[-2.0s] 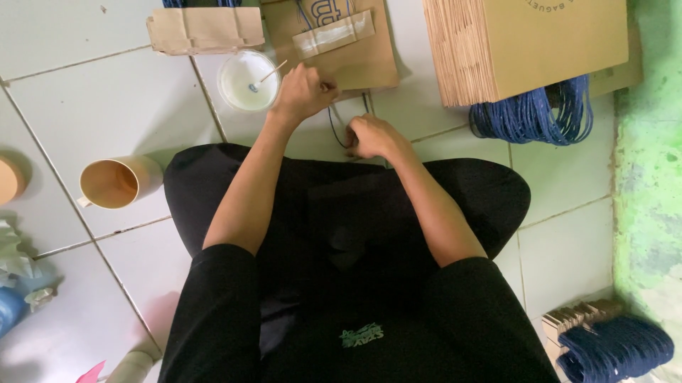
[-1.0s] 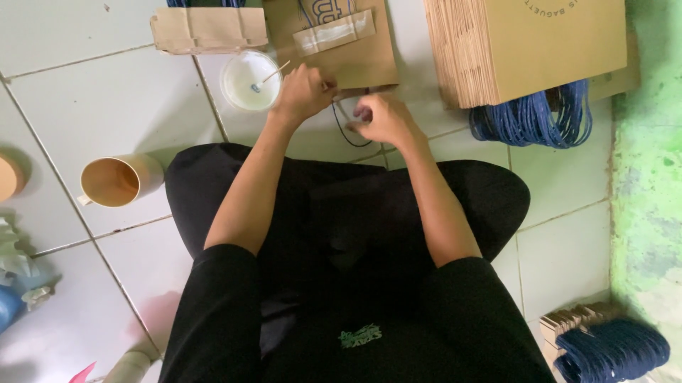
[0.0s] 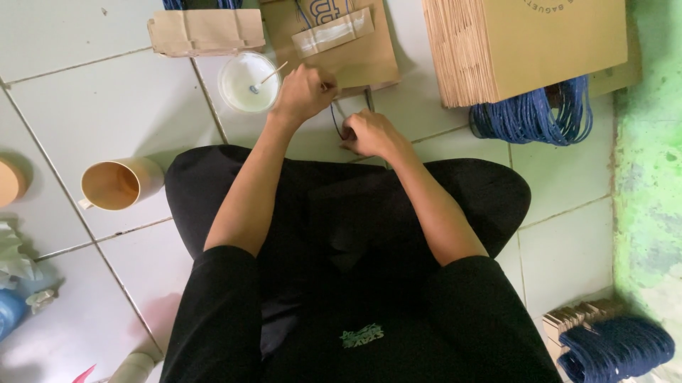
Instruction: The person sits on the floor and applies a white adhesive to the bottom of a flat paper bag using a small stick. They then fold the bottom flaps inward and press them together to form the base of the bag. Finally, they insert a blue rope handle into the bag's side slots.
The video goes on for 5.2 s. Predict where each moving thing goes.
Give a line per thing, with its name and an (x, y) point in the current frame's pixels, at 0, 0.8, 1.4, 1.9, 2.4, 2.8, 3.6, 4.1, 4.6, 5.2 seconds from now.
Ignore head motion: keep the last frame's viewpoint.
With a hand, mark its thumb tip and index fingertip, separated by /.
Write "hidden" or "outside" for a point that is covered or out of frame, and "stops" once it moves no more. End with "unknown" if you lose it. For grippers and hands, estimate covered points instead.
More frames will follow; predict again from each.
right hand: (343, 147)/(349, 141) (344, 146)/(351, 142) (340, 146)/(352, 139) (367, 107)/(372, 111) (363, 99)/(366, 102) (362, 100)/(364, 102) (364, 101)/(372, 115) (363, 100)/(373, 115) (363, 101)/(364, 109) (364, 101)/(368, 104)

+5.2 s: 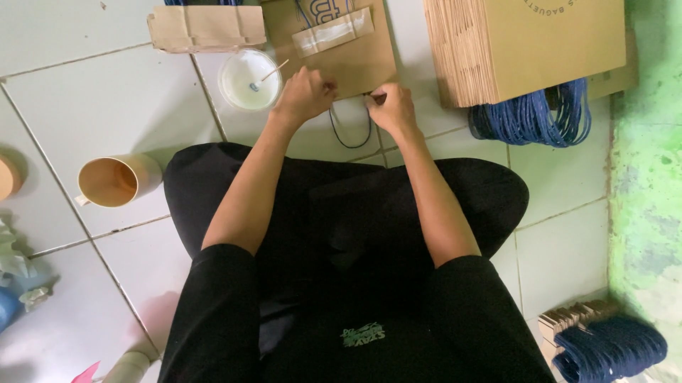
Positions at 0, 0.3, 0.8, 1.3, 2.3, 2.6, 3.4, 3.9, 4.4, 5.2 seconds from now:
brown paper bag with logo: (330, 46) (331, 47) (334, 42) (329, 45) (327, 42) (325, 38) (323, 29) (321, 23) (329, 22) (357, 19)
blue rope handle with paper strip: (351, 121) (340, 139) stops
blue rope handle with paper strip: (331, 28) (331, 28) (331, 28) (331, 28) (331, 28) (331, 28) (331, 28) (331, 28) (331, 8) (353, 74)
left hand: (327, 92)/(334, 94) (311, 88)/(316, 84) (326, 94)/(319, 82) (319, 99)/(305, 85) (313, 92)/(306, 82) (314, 98)/(306, 82) (315, 93)/(305, 78) (305, 71)/(288, 24) (322, 53)/(307, 31) (321, 104)/(327, 98)
right hand: (366, 100)/(370, 103) (370, 106)/(348, 93) (340, 110)/(329, 86) (356, 106)/(351, 86) (328, 114)/(318, 97) (362, 99)/(362, 76) (362, 94)/(360, 78) (363, 85)/(385, 56) (385, 68)/(384, 61) (404, 63)/(352, 48)

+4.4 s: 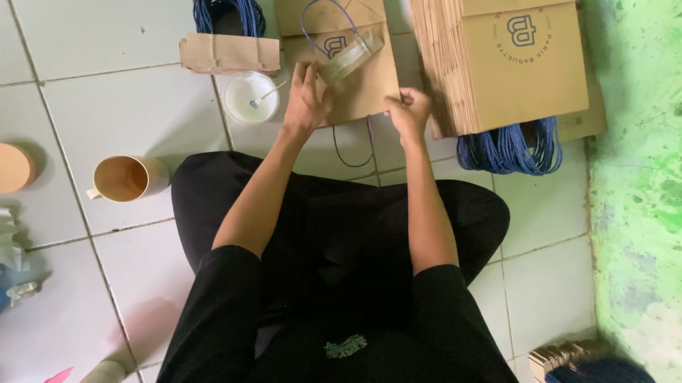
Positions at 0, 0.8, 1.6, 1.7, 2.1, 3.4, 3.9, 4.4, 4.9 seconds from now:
brown paper bag with logo: (341, 60) (367, 55) (374, 55) (378, 55) (377, 53) (370, 38) (369, 48) (364, 55) (354, 60)
blue rope handle with paper strip: (343, 49) (361, 100) (506, 72) (505, 72) (498, 66) (387, 111) (391, 105) (379, 115) (362, 132)
left hand: (332, 85)/(322, 66) (331, 123)/(337, 117) (355, 117)/(372, 123) (364, 122)/(370, 124) (358, 103)/(372, 98) (338, 46)/(341, 51) (347, 75)/(344, 78) (347, 87)/(347, 87) (334, 94)/(341, 91)
right hand: (387, 101)/(386, 96) (404, 94)/(362, 76) (482, 94)/(490, 89) (478, 91)/(490, 87) (479, 90)/(492, 89) (388, 140)/(419, 156) (373, 117)/(391, 135) (353, 127)/(365, 134) (384, 126)/(393, 122)

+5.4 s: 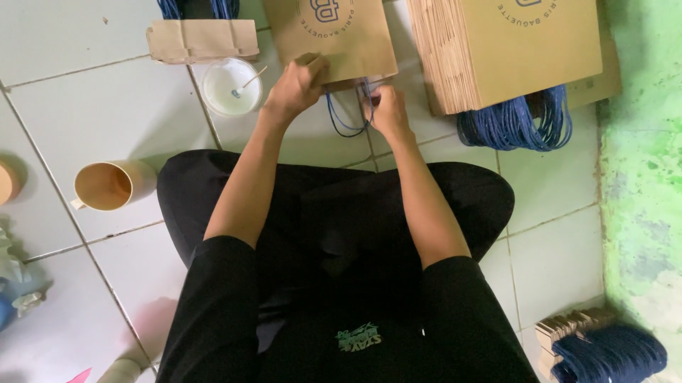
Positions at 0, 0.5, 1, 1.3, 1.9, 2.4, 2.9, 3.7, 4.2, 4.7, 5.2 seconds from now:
left hand: (316, 72)/(320, 74) (313, 80)/(320, 74) (307, 85)/(319, 75) (305, 84)/(319, 76) (308, 81)/(318, 79) stops

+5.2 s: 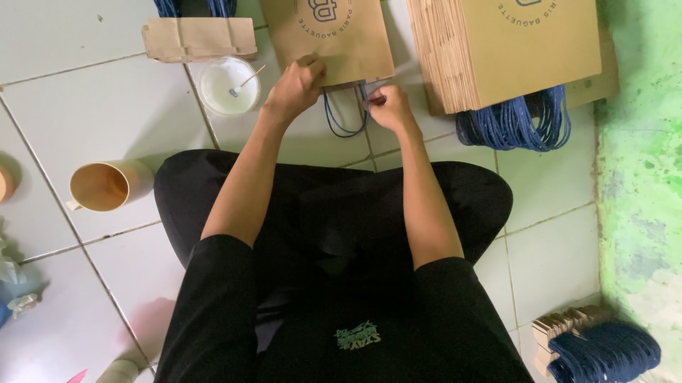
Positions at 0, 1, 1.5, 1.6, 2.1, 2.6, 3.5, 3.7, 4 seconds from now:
left hand: (307, 78)/(316, 81) (307, 80)/(315, 82) (321, 95)/(324, 99) (322, 94)/(326, 97) (324, 90)/(325, 92) (318, 85)/(320, 91) (314, 87)/(322, 80) (322, 70)/(319, 80) (312, 83)/(322, 78)
right hand: (366, 105)/(365, 104) (362, 101)/(364, 104) (361, 100)/(365, 95) (362, 100)/(364, 93) (342, 138)/(354, 136) (345, 135)/(351, 132) (341, 146)/(352, 136) (344, 138)/(349, 133) (340, 131)/(358, 134)

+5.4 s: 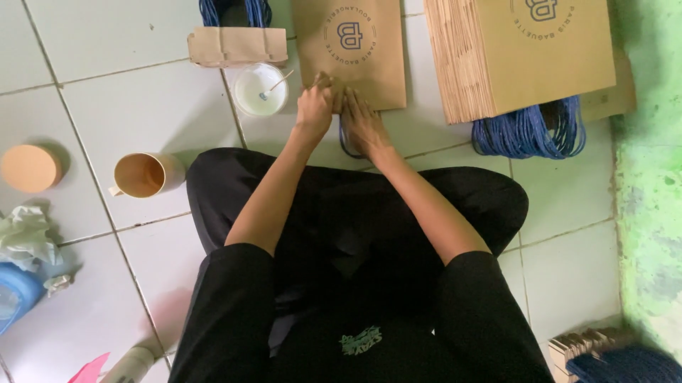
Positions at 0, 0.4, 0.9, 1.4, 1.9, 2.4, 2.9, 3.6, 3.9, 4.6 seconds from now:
brown paper bag with logo: (351, 49) (346, 49) (345, 51) (341, 48) (334, 41) (336, 42) (343, 39) stops
left hand: (323, 101)/(332, 90) (327, 106)/(338, 88) (324, 113)/(335, 91) (320, 108)/(325, 82) (321, 107)/(324, 74) (320, 104)/(325, 74) (326, 102)/(331, 79) (329, 104)/(331, 74) (323, 97)/(336, 71) (327, 93)/(330, 66)
right hand: (350, 119)/(344, 98) (350, 106)/(335, 86) (341, 130)/(335, 106) (340, 122)/(333, 102) (352, 112)/(342, 86) (342, 118)/(330, 96) (334, 106)/(344, 91) (353, 111)/(342, 95) (329, 106)/(333, 83) (337, 116)/(326, 90)

